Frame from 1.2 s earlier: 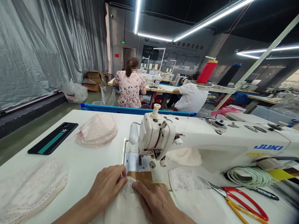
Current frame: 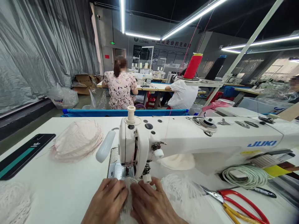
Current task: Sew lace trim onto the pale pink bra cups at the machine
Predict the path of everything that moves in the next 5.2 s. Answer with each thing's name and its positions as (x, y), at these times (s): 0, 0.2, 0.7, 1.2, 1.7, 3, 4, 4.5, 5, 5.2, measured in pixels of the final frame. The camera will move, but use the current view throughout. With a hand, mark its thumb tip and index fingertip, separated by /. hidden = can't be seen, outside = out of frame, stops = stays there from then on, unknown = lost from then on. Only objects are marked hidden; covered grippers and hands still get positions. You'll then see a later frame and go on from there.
pale pink bra cup with lace trim: (128, 202) (127, 197) (124, 197) (127, 196) (127, 191) (121, 171) (121, 168) (114, 168) outside outside
left hand: (119, 189)/(129, 190) (120, 186)/(129, 181) (119, 186)/(127, 185) (117, 200)/(130, 195) (120, 208)/(129, 209) (128, 189)/(132, 177) (127, 197)/(128, 185) (118, 198)/(119, 185) unknown
right hand: (132, 200)/(134, 199) (134, 196)/(134, 192) (130, 208)/(135, 192) (132, 212)/(135, 207) (138, 208)/(140, 217) (131, 192)/(136, 184) (132, 193)/(135, 181) (127, 208)/(131, 189) outside outside

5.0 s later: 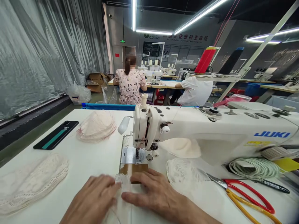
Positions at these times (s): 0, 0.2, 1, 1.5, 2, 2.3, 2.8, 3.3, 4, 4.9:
pale pink bra cup with lace trim: (119, 200) (118, 206) (119, 196) (123, 189) (123, 197) outside hidden hidden hidden outside
right hand: (137, 193)/(126, 194) (137, 192)/(137, 199) (138, 186)/(137, 193) (135, 189)/(135, 188) (131, 214)/(128, 186) outside unknown

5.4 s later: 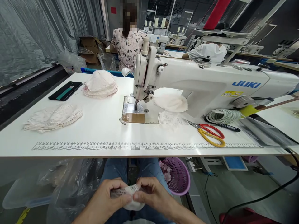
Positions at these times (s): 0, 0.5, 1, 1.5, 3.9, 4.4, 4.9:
pale pink bra cup with lace trim: (132, 198) (132, 199) (132, 197) (134, 195) (135, 118) (133, 107) (132, 107)
left hand: (132, 195)/(130, 201) (131, 192)/(130, 198) (132, 190)/(130, 196) (134, 188)/(132, 196) (133, 115)/(139, 117) unknown
right hand: (133, 197)/(138, 198) (133, 191)/(132, 194) (134, 187)/(135, 192) (135, 183)/(137, 188) (143, 116)/(141, 119) (139, 114)/(139, 112) (139, 117)/(138, 113)

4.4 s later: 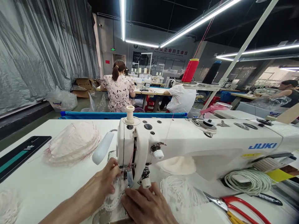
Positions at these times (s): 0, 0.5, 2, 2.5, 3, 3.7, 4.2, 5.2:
pale pink bra cup with lace trim: (115, 193) (115, 181) (114, 171) (117, 204) (119, 193) (118, 189) (118, 187) (119, 185)
right hand: outside/(126, 198) (124, 221)/(125, 197) outside/(127, 194) outside/(130, 206) (129, 211)/(130, 190) outside/(128, 217) (132, 208)/(129, 216) outside/(127, 210)

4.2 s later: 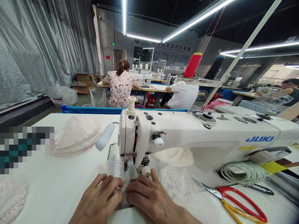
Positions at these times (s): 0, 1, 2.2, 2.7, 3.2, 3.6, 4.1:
pale pink bra cup with lace trim: (119, 175) (120, 174) (116, 165) (115, 162) (115, 174) outside hidden
left hand: (116, 190)/(119, 201) (126, 200)/(127, 196) (125, 190)/(127, 184) (120, 184)/(124, 176) (116, 151)/(115, 155) outside unknown
right hand: (132, 194)/(129, 201) (131, 216)/(128, 196) (128, 201)/(129, 183) (128, 204)/(129, 183) (130, 193)/(129, 182) outside/(113, 199) unknown

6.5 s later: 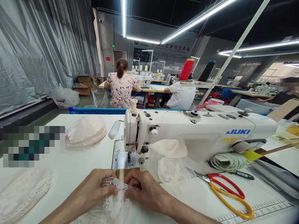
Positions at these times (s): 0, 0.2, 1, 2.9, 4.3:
pale pink bra cup with lace trim: (110, 204) (113, 199) (114, 171) (111, 156) hidden
left hand: (117, 189)/(115, 190) (119, 179)/(115, 185) (118, 145)/(119, 149) (124, 168)/(132, 168) unknown
right hand: (128, 195)/(126, 188) (131, 191)/(128, 185) (131, 174)/(129, 177) (137, 172)/(132, 173) (152, 191)/(159, 181)

